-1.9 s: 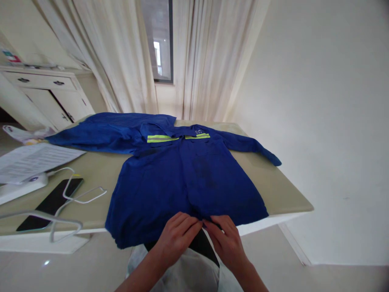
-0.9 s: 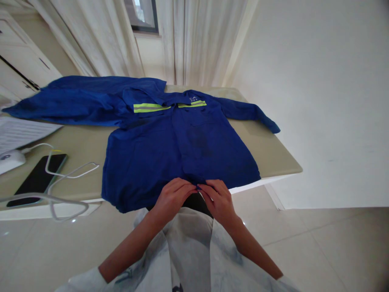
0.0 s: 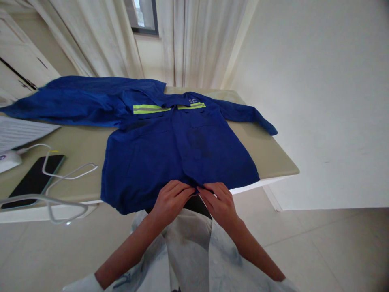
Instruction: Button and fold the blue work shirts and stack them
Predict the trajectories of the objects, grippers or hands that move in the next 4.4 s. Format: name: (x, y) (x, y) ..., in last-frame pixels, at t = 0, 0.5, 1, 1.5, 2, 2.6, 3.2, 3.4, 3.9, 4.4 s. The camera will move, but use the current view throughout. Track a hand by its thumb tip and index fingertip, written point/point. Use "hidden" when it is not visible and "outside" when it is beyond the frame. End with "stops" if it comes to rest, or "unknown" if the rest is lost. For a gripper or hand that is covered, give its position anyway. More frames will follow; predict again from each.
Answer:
dark blue work shirt: (180, 146) (180, 146) (181, 149) (178, 150) (178, 151) (176, 152) (180, 161) (178, 161) (178, 159) (172, 155)
left hand: (193, 195)/(196, 191) (191, 192)/(196, 193) (192, 205)/(197, 205) (193, 204)/(196, 203) (193, 207)/(197, 206) (198, 209)/(201, 208) (209, 226)/(209, 226) (214, 230)/(207, 230) (152, 133)/(155, 131) (128, 120)/(118, 115)
right hand: (202, 190)/(197, 191) (202, 192)/(194, 191) (200, 199)/(194, 193) (199, 197)/(197, 198) (197, 199)/(197, 201) (197, 190)/(200, 193) (188, 141)/(188, 140) (180, 121)/(179, 121) (176, 113)/(175, 110) (175, 105)/(173, 107)

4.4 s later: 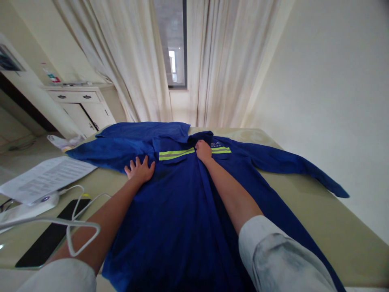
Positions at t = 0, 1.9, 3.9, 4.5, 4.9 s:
dark blue work shirt: (191, 203) (197, 198) (205, 196) (197, 196) (197, 197)
left hand: (153, 162)/(145, 156) (177, 169)/(181, 154) (198, 154)/(196, 148) (166, 146)/(163, 145) (162, 149)/(153, 146)

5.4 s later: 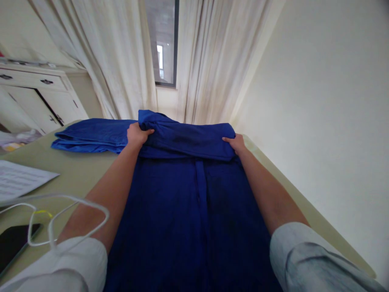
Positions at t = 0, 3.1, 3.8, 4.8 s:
dark blue work shirt: (190, 191) (223, 183) (243, 173) (241, 162)
left hand: (154, 131)/(145, 128) (188, 178)/(184, 178) (175, 174)/(173, 173) (170, 172)/(172, 181)
right hand: (221, 140)/(226, 136) (260, 174)/(254, 166) (215, 184)/(220, 168) (164, 139)/(169, 141)

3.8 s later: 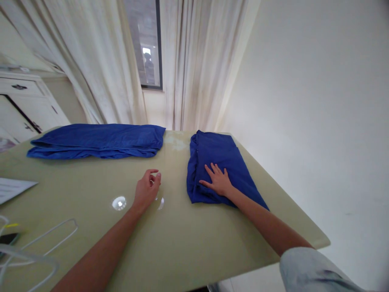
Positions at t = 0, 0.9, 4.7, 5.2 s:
dark blue work shirt: (220, 166) (233, 161) stops
lighter blue work shirt with flap pockets: (100, 138) (92, 138) (165, 205) (159, 207)
left hand: (160, 172)/(159, 172) (155, 171)/(157, 179) (113, 219)/(106, 213) (112, 214)/(100, 198)
right hand: (200, 180)/(205, 165) (151, 141)/(156, 142) (235, 136)/(245, 135) (206, 188)/(208, 174)

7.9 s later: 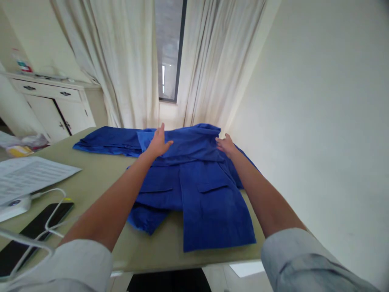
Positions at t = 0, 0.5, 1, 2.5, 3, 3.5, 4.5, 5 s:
lighter blue work shirt with flap pockets: (188, 178) (182, 181) (180, 215) (180, 209) (183, 212) (180, 207) (181, 211) (183, 213)
left hand: (173, 140)/(166, 126) (151, 224)/(156, 222) (149, 252)/(151, 248) (131, 151)/(120, 142) (173, 171)/(176, 161) (171, 169)/(174, 160) (176, 166)/(177, 161) (184, 189)/(186, 183)

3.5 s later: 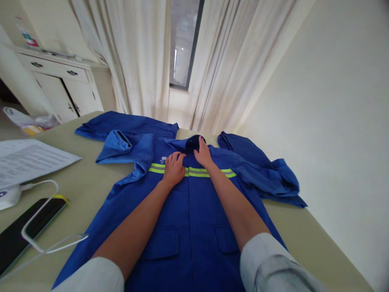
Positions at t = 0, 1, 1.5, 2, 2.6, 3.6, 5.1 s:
lighter blue work shirt with flap pockets: (188, 211) (190, 216) (193, 220) stops
left hand: (180, 166)/(185, 156) (187, 163)/(187, 158) (195, 193)/(198, 186) (194, 190)/(194, 189) (193, 192)/(195, 193) (194, 193)/(198, 189) (194, 189)/(198, 188)
right hand: (194, 152)/(194, 143) (194, 177)/(195, 170) (197, 193)/(203, 184) (198, 191)/(197, 190) stops

